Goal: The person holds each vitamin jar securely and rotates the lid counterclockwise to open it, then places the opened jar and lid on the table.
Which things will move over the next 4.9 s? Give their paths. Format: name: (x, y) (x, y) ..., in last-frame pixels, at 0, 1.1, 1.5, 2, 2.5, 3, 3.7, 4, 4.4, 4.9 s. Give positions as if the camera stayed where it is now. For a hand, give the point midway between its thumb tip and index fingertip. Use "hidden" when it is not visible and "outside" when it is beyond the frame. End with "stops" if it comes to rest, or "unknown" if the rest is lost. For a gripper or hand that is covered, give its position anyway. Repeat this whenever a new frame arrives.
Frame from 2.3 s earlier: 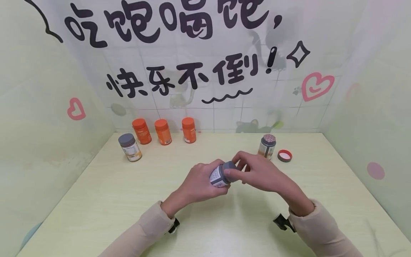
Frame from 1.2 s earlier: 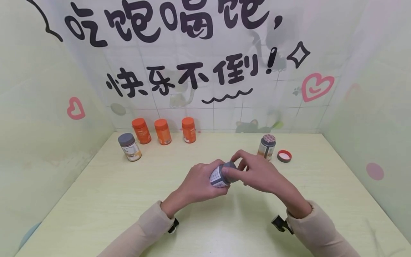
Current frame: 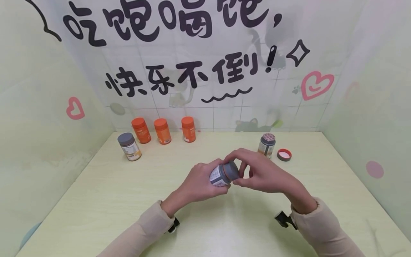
gray vitamin jar with white label: (218, 176) (218, 175) (217, 172) (213, 161) (219, 151) (228, 146) stops
gray lid with red interior: (232, 170) (233, 166) (238, 161) (245, 157) (252, 155) (255, 158) (257, 157) (258, 156) (257, 155) (253, 154)
left hand: (222, 177) (221, 177) (221, 173) (218, 161) (220, 144) (228, 139) (228, 140) (228, 142) (223, 139) (190, 137)
right hand: (223, 173) (223, 169) (229, 164) (236, 158) (241, 155) (245, 159) (246, 158) (247, 157) (246, 156) (243, 153)

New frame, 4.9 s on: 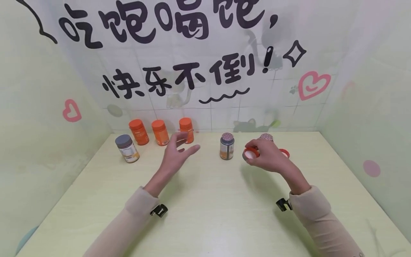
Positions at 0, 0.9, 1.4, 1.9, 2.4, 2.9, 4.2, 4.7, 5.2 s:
gray lid with red interior: (251, 154) (240, 148) (238, 149) (238, 153) (238, 154) (242, 154) stops
gray vitamin jar with white label: (129, 152) (129, 152) (129, 152) (128, 153) (127, 153) (128, 148) (179, 152) (196, 161) (207, 171)
gray lid with red interior: (123, 141) (123, 141) (123, 141) (122, 141) (121, 141) (124, 134) (187, 139) (206, 153) (218, 164)
left hand: (188, 138) (119, 128) (119, 138) (120, 143) (120, 143) (122, 136) (184, 141) (203, 157) (212, 173)
right hand: (240, 154) (233, 147) (232, 149) (232, 152) (232, 152) (233, 147) (234, 145) (224, 154) (217, 160)

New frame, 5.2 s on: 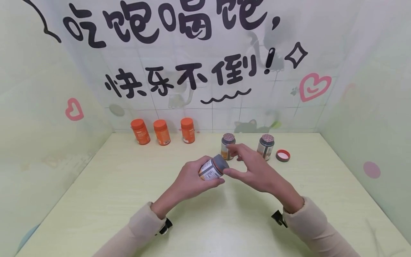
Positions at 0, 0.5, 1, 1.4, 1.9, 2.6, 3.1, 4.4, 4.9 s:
gray vitamin jar with white label: (209, 171) (215, 176) (218, 178) stops
gray lid with red interior: (220, 163) (226, 169) (229, 170) (230, 169) (230, 168) (230, 169) (231, 170) (229, 174) (230, 174)
left hand: (214, 173) (219, 177) (219, 177) (219, 178) (218, 176) (217, 177) (218, 178) stops
right hand: (219, 159) (217, 164) (222, 171) (222, 173) (222, 173) (221, 173) (223, 173) (225, 176) (224, 177)

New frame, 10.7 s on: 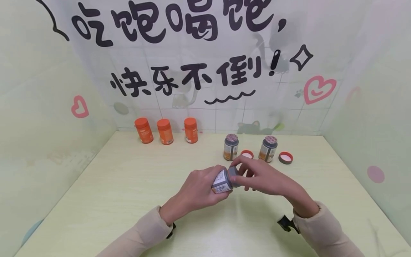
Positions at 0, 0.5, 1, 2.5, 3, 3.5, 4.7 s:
gray vitamin jar with white label: (222, 182) (221, 181) (220, 180) (220, 179) (217, 174) (205, 156) (192, 148)
gray lid with red interior: (234, 176) (235, 177) (233, 174) (234, 174) (239, 170) stops
left hand: (222, 182) (222, 181) (222, 180) (222, 179) (219, 175) (209, 156) (192, 144)
right hand: (225, 175) (225, 173) (224, 174) (224, 171) (228, 170) (231, 169) (232, 170)

